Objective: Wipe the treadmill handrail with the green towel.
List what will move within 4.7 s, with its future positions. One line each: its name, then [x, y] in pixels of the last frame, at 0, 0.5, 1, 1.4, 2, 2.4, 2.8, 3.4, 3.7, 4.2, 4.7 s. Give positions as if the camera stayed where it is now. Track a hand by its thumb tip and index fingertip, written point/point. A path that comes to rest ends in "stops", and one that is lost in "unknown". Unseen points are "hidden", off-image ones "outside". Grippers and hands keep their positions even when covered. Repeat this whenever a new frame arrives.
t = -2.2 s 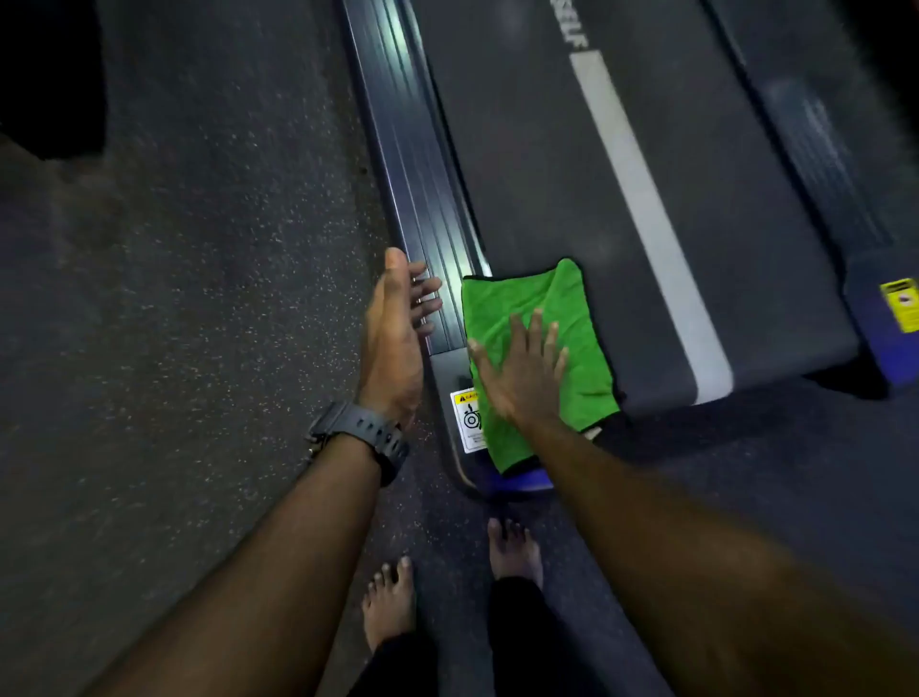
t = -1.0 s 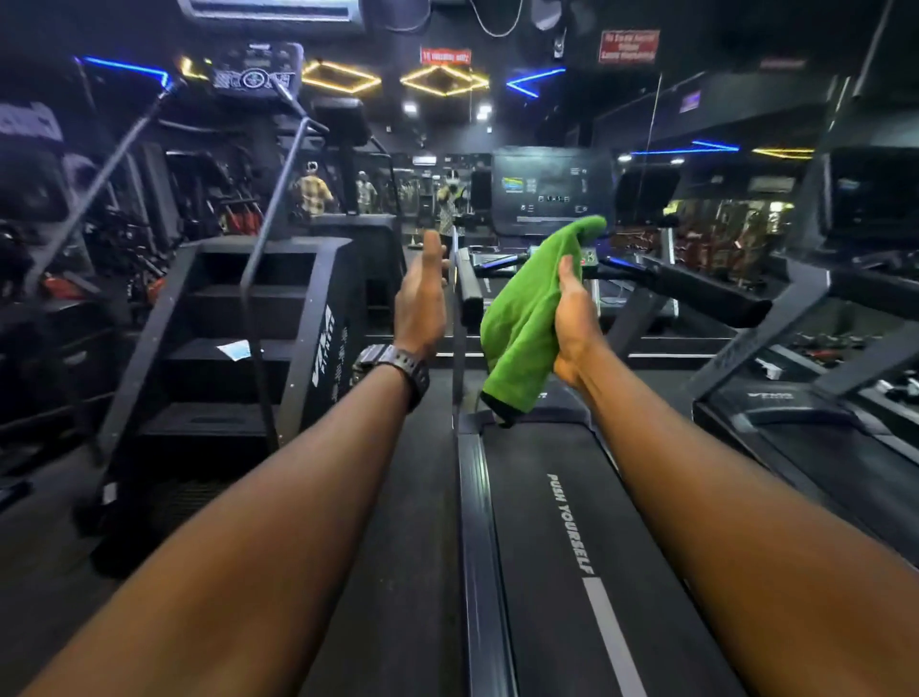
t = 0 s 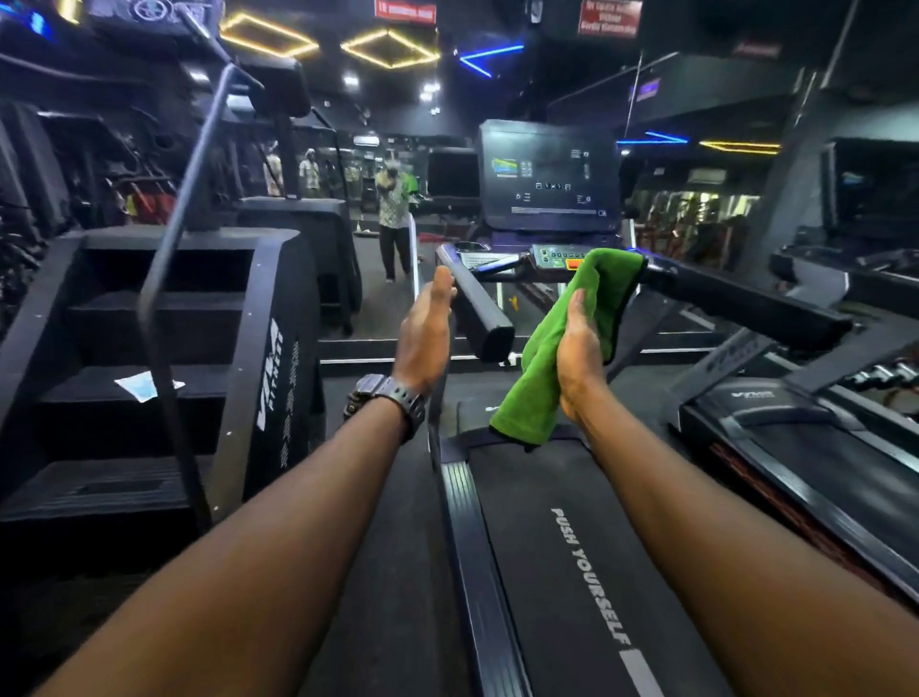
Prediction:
green towel: [566, 345] [504, 298] [485, 323] [482, 325] [489, 331] [489, 336] [474, 328] [473, 328] [470, 319] [477, 332] [472, 323]
left hand: [444, 268]/[464, 277] [446, 258]/[465, 278] [460, 269]/[477, 280] [456, 278]/[477, 289] [466, 292]/[477, 290] [473, 286]/[482, 286] [471, 299]/[503, 294] [462, 342]/[510, 308] [471, 333]/[508, 306] [480, 338]/[513, 317] [474, 316]/[503, 306]
right hand: [573, 283]/[555, 296] [472, 292]/[488, 281] [464, 308]/[467, 285] [462, 308]/[476, 283] [461, 319]/[475, 292] [468, 331]/[476, 297] [472, 332]/[503, 302] [469, 281]/[522, 302] [455, 277]/[519, 310] [447, 273]/[521, 307] [461, 278]/[518, 301]

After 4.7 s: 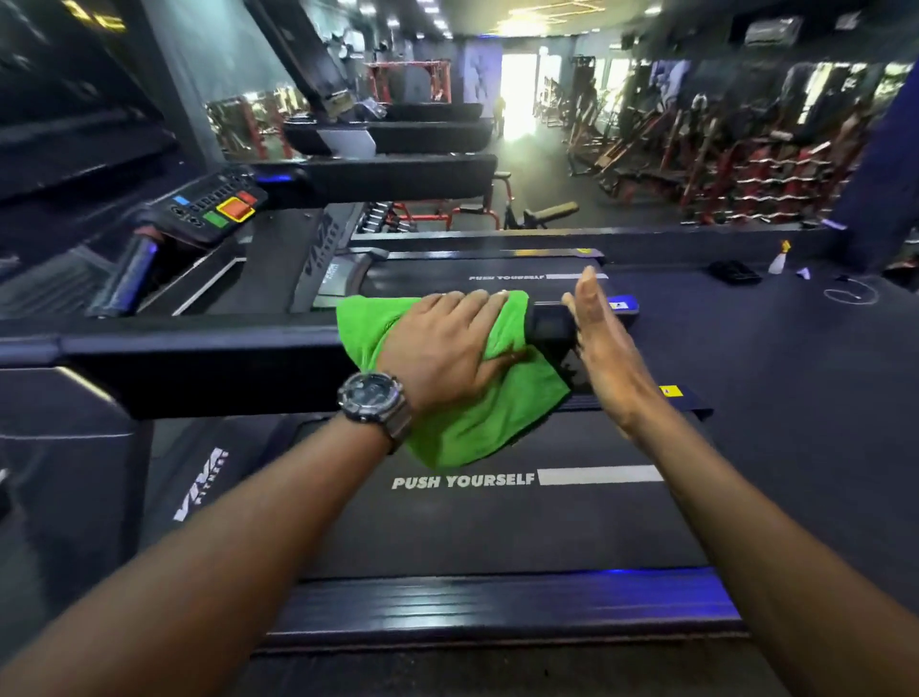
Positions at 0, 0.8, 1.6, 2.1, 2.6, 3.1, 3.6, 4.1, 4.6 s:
green towel: [452, 368] [339, 377] [313, 378] [294, 364] [268, 361] [326, 370] [412, 373] [394, 373] [279, 374]
left hand: [496, 346]/[467, 301] [386, 365]/[356, 308] [342, 352]/[311, 308] [276, 345]/[251, 309] [234, 330]/[213, 319] [317, 334]/[285, 323] [470, 356]/[448, 305] [282, 412]/[263, 300] [163, 388]/[125, 316]
right hand: [577, 277]/[584, 261] [411, 368]/[472, 296] [408, 376]/[477, 303] [413, 372]/[480, 305] [414, 369]/[483, 308] [411, 365]/[477, 307] [419, 351]/[485, 280] [317, 384]/[370, 297] [210, 346]/[226, 303]

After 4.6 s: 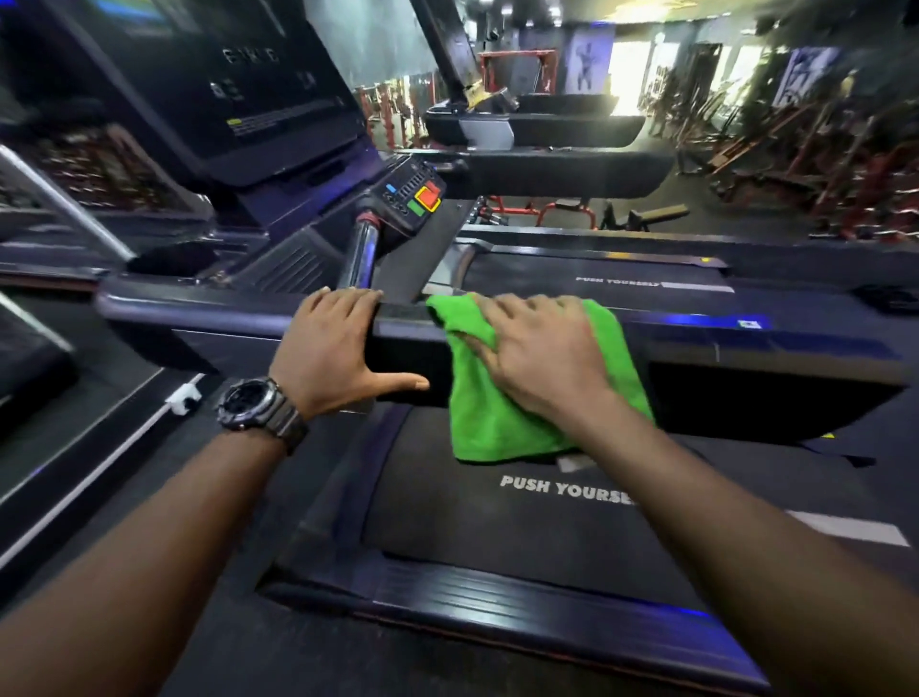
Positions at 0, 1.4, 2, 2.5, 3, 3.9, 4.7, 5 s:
green towel: [534, 377] [463, 348] [471, 369] [484, 351] [557, 128] [470, 334] [445, 337] [464, 329]
left hand: [429, 377]/[379, 299] [373, 356]/[327, 264] [385, 302]/[363, 300] [444, 309]/[427, 300] [449, 49]/[444, 17] [395, 307]/[392, 278] [331, 215]/[400, 246] [374, 218]/[428, 260]
right hand: [475, 341]/[483, 297] [445, 340]/[424, 302] [408, 312]/[443, 286] [525, 310]/[550, 304] [623, 125]/[645, 26] [423, 383]/[384, 291] [410, 382]/[379, 332] [425, 359]/[407, 309]

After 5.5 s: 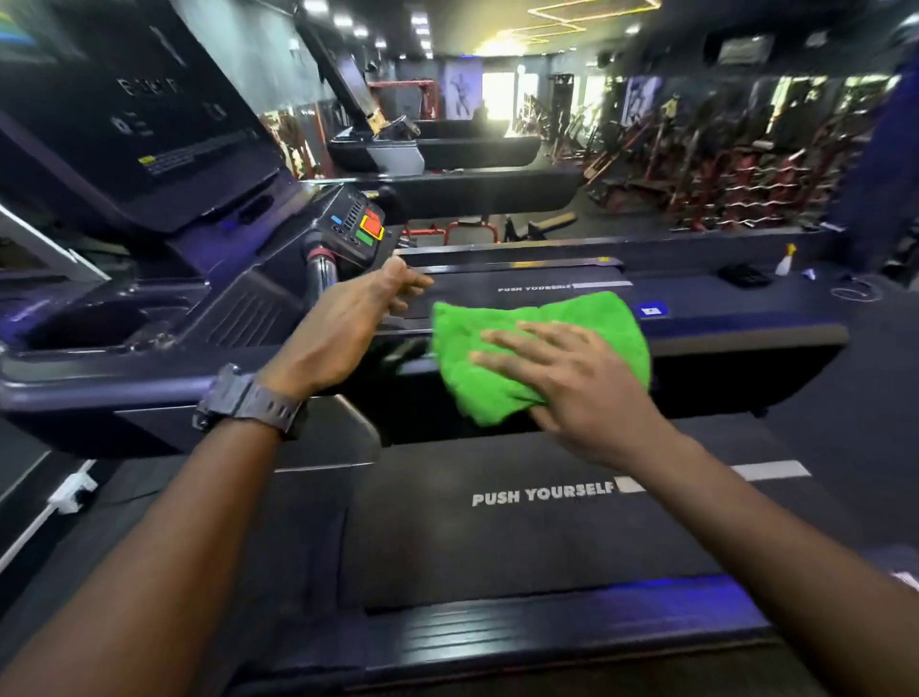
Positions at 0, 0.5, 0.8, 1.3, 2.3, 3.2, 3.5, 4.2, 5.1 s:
green towel: [538, 352] [491, 416] [481, 450] [495, 399] [561, 406] [606, 391] [630, 378] [727, 352] [803, 357]
left hand: [392, 256]/[435, 285] [393, 309]/[429, 319] [424, 311]/[458, 316] [426, 322]/[447, 333] [519, 380]/[511, 333] [611, 398]/[575, 332] [634, 394]/[598, 329] [707, 400]/[667, 329] [746, 373]/[688, 331]
right hand: [526, 404]/[481, 348] [455, 449]/[430, 382] [443, 472]/[425, 422] [443, 429]/[448, 361] [535, 430]/[557, 365] [603, 420]/[615, 371] [617, 425]/[650, 368] [734, 386]/[766, 322] [792, 381]/[783, 317]

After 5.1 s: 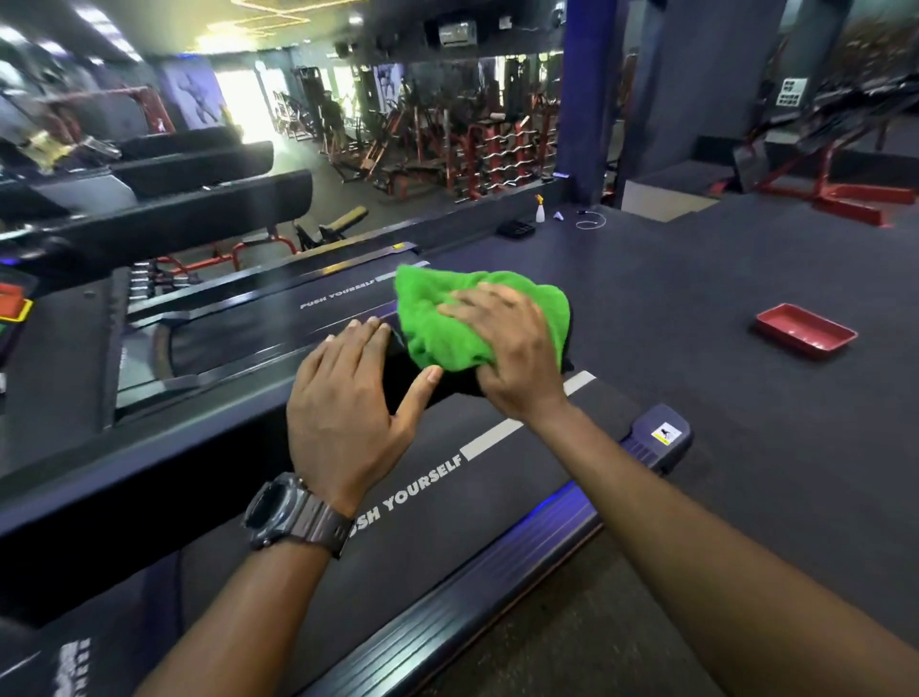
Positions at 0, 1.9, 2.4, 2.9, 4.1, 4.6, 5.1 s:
green towel: [481, 322] [499, 398] [491, 429] [415, 481] hidden [215, 594] [291, 561]
left hand: [425, 361]/[377, 331] [433, 346]/[405, 310] [387, 387]/[350, 341] [292, 418]/[274, 364] outside/[60, 461] [94, 507]/[71, 462] [197, 457]/[157, 426]
right hand: [480, 347]/[456, 290] [469, 366]/[463, 382] [473, 398]/[439, 404] [391, 488]/[355, 492] unknown

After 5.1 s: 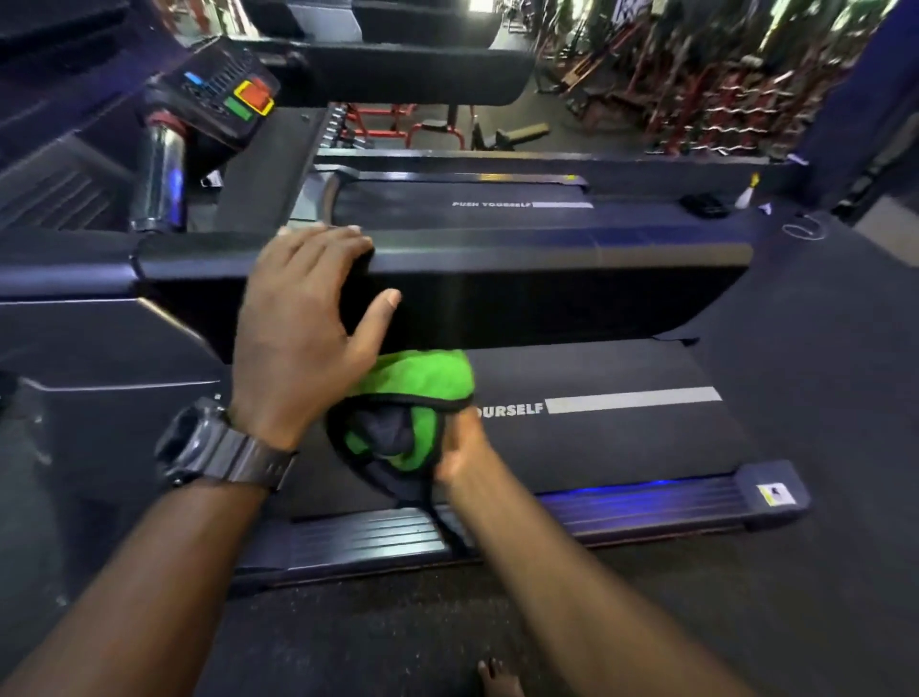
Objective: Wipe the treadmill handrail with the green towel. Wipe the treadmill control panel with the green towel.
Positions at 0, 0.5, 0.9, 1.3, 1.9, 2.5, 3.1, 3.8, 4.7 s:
green towel: [402, 417] [522, 400] [598, 387] [725, 307] [733, 220] [708, 247] [644, 240] [557, 252] [599, 255]
left hand: [385, 287]/[362, 245] [438, 297]/[399, 240] [559, 295]/[500, 236] [592, 261]/[514, 238] [608, 233]/[541, 229] [668, 224]/[600, 239] [654, 213]/[607, 226] [617, 170]/[607, 240] [617, 176]/[604, 227]
right hand: [448, 381]/[430, 373] [528, 334]/[492, 331] [603, 333]/[581, 334] [747, 227]/[691, 250] [719, 229]/[696, 220] [700, 232]/[696, 218] [648, 243]/[630, 227] [571, 236]/[511, 253] [625, 245]/[565, 268]

